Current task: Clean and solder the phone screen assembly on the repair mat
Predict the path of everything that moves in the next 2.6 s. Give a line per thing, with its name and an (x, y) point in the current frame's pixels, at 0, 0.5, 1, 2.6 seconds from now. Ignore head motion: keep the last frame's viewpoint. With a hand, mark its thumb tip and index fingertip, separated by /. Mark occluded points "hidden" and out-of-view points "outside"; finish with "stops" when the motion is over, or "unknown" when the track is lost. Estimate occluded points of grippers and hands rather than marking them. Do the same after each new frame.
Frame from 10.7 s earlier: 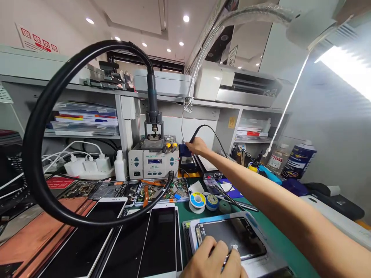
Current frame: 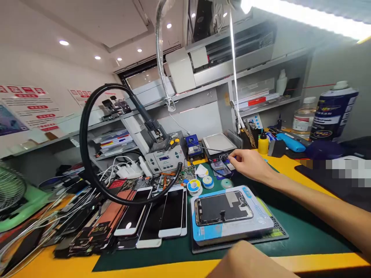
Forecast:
right hand: (227, 159)/(230, 158) (234, 149)/(237, 151) (235, 147)/(237, 147) (195, 145)/(197, 146)

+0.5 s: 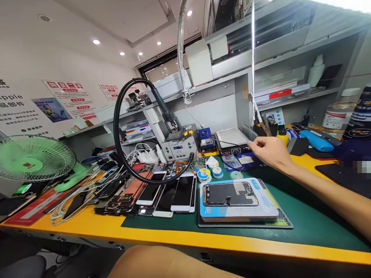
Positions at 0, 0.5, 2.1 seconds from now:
right hand: (247, 143)/(250, 145) (248, 141)/(251, 141) (208, 137)/(210, 139)

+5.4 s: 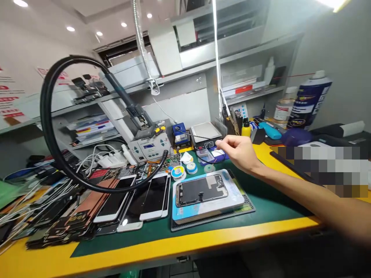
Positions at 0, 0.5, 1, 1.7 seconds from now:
thin black tweezers: (209, 140) (210, 140) (212, 142) (208, 148)
right hand: (213, 142)/(216, 146) (212, 141)/(220, 151) (211, 142)/(219, 151) (206, 156)/(210, 161)

